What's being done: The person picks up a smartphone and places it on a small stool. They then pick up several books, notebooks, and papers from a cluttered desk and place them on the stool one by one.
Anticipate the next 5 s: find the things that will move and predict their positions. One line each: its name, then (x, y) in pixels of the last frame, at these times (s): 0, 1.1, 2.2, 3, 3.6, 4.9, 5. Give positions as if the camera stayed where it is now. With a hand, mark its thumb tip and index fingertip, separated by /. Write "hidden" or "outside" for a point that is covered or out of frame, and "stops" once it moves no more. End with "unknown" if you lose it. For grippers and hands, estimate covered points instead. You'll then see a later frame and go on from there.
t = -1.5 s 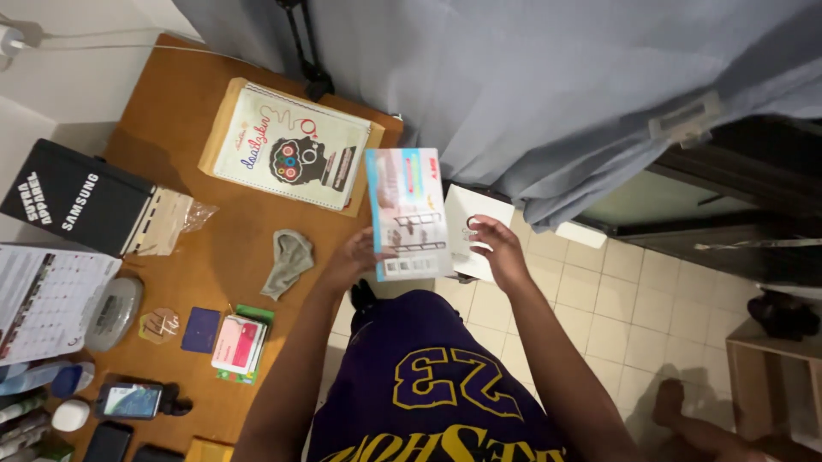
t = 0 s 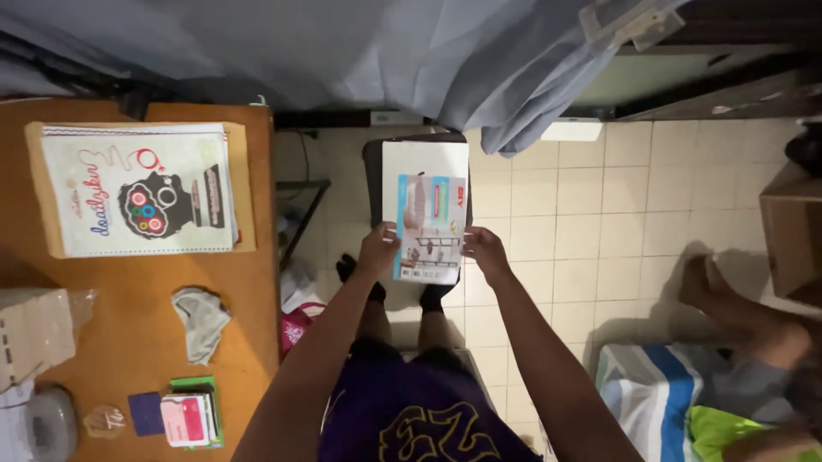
blue and pink booklet: (430, 228) (423, 186) (427, 173) stops
spiral notebook with head illustration: (139, 190) (139, 190) (139, 190) (128, 199) (127, 247) (390, 236) (402, 242)
left hand: (398, 242)/(396, 229) (397, 224)/(396, 212) (208, 249)/(212, 245) (180, 249)/(177, 249) (156, 310)/(114, 284) (338, 238)/(334, 215) (354, 242)/(350, 222)
right hand: (464, 241)/(465, 232) (454, 220)/(446, 209) (277, 295)/(265, 279) (243, 305)/(232, 287) (212, 308)/(200, 283) (440, 247)/(446, 219) (448, 255)/(454, 228)

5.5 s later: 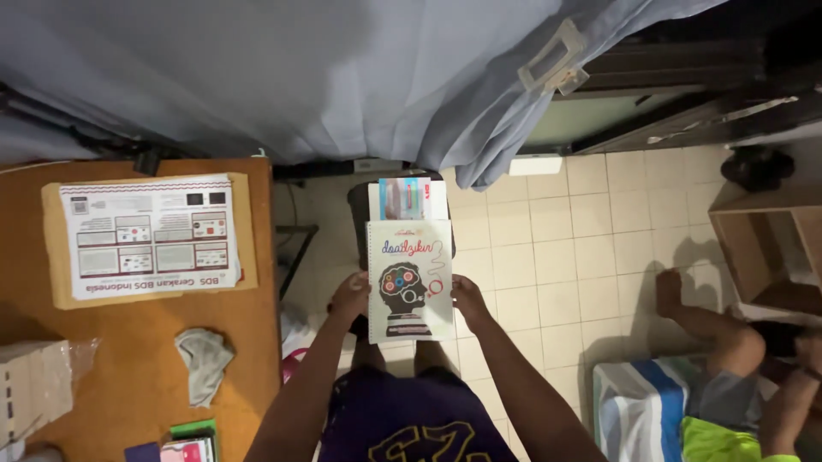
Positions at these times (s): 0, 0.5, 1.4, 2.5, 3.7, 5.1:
spiral notebook with head illustration: (410, 280) (417, 261) (410, 221) (421, 191) stops
white and red BDS leaflet: (152, 236) (152, 236) (152, 236) (152, 236) (125, 245) (188, 329)
left hand: (377, 280)/(371, 271) (383, 265)/(379, 253) (375, 272)/(373, 261) (207, 330)/(213, 321) (166, 283)/(178, 302) (164, 378)/(144, 356)
right hand: (447, 287)/(444, 276) (448, 267)/(450, 250) (432, 255)/(429, 242) (220, 307)/(204, 295) (225, 303)/(214, 288) (231, 285)/(236, 263)

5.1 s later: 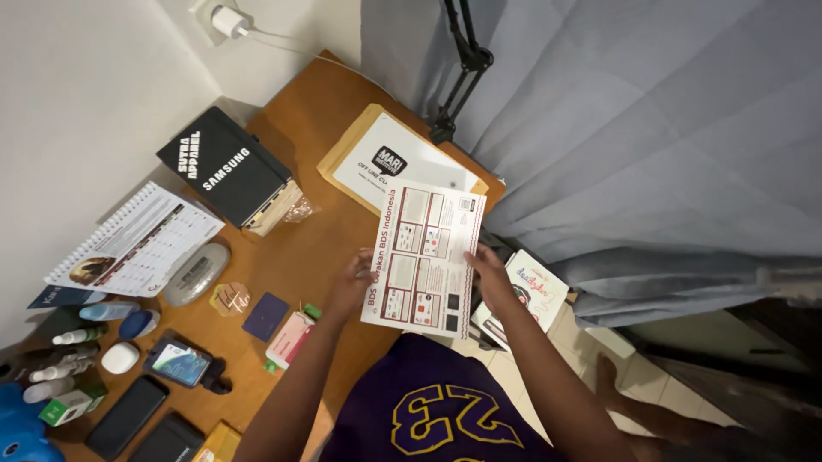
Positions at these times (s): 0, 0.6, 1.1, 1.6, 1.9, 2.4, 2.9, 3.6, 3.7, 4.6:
white and red BDS leaflet: (423, 258) (454, 287) (505, 302) (524, 302) (513, 307) (520, 295) (530, 289) (519, 296) stops
left hand: (378, 275)/(378, 251) (411, 294)/(407, 276) (461, 298)/(464, 282) (485, 293)/(485, 283) (477, 302)/(477, 291) (483, 295)/(483, 282) (488, 309)/(489, 304) (429, 293)/(426, 285) (416, 292)/(416, 282) (392, 248)/(392, 247)
right hand: (465, 254)/(469, 243) (492, 295)/(493, 275) (538, 329)/(537, 311) (556, 340)/(556, 329) (544, 331)/(540, 327) (544, 318)/(545, 318) (539, 326)/(531, 322) (464, 294)/(452, 281) (457, 287)/(445, 273) (435, 219)/(428, 204)

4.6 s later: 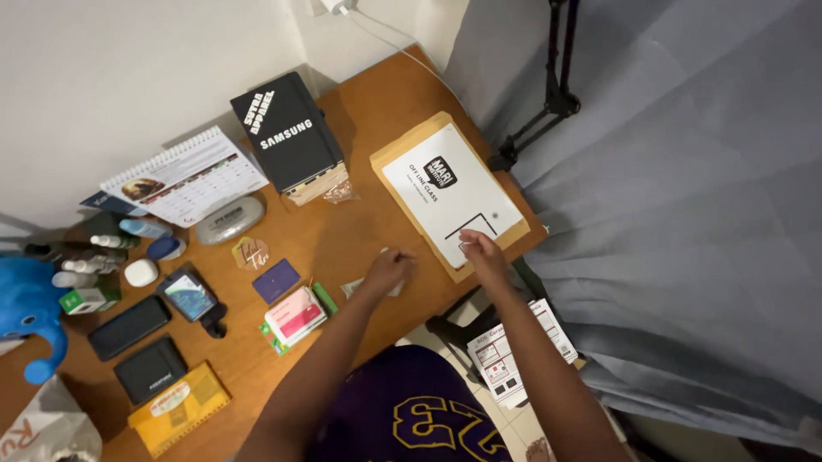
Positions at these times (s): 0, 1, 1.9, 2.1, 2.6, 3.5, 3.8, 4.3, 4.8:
white MARI Institute handout: (451, 194) (451, 194) (442, 193) (439, 198) (416, 207) (419, 249) (428, 256) (493, 305) (527, 366)
left hand: (414, 261)/(414, 260) (417, 227)/(415, 226) (423, 236)/(421, 232) (422, 234)/(416, 228) (379, 234)/(376, 216) (370, 265)/(370, 247) (373, 245)/(382, 239) (448, 276)/(454, 267) (503, 339)/(505, 324)
right hand: (465, 248)/(463, 231) (422, 245)/(422, 222) (488, 225)/(494, 204) (481, 229)/(488, 208) (455, 252)/(466, 232) (457, 261)/(460, 247) (468, 272)/(473, 257) (525, 339)/(534, 324) (556, 406)/(556, 392)

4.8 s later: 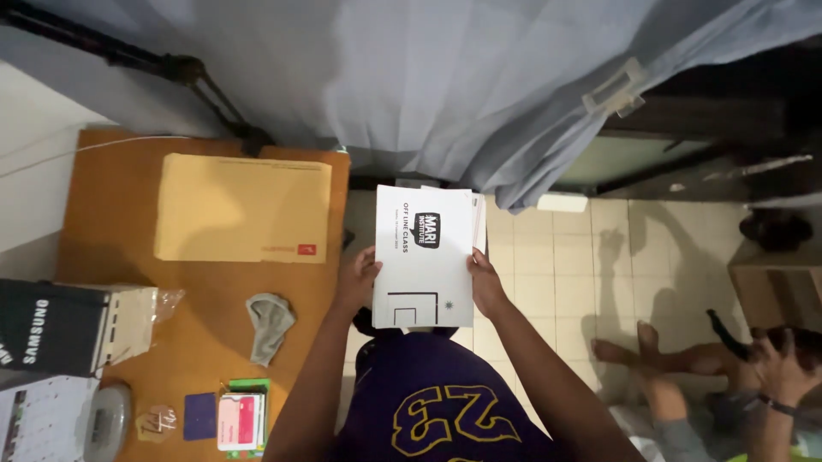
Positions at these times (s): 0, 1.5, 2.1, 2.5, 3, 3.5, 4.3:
white MARI Institute handout: (423, 257) (450, 233) (446, 236) (451, 230) stops
left hand: (381, 262)/(377, 249) (424, 233)/(421, 220) (422, 265)/(410, 253) (428, 258)/(423, 245) (403, 282)/(402, 271) (322, 286)/(320, 273) (241, 278)/(244, 270)
right hand: (469, 257)/(464, 247) (478, 232)/(478, 227) (474, 248)/(479, 241) (474, 247)/(471, 239) (444, 265)/(433, 257) (374, 246)/(363, 237) (253, 211)/(245, 204)

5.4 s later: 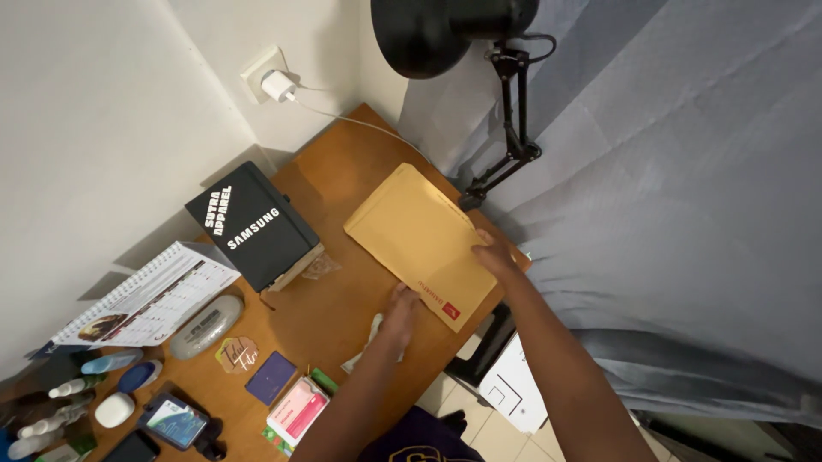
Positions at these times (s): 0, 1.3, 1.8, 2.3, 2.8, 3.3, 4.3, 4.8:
large brown envelope: (423, 245) (481, 322) (549, 379) (552, 418) (545, 394) (551, 371) (555, 372) (549, 377)
left hand: (430, 288)/(417, 274) (440, 338)/(443, 304) (512, 380)/(520, 349) (525, 412)/(522, 387) (517, 389)/(518, 372) (523, 371)/(523, 353) (514, 379)/(508, 362) (524, 414)/(526, 401)
right hand: (470, 250)/(478, 230) (524, 338)/(526, 318) (581, 417)/(586, 397) (572, 459)/(574, 446) (563, 430)/(567, 420) (570, 402)/(573, 392) (574, 412)/(581, 403) outside/(607, 445)

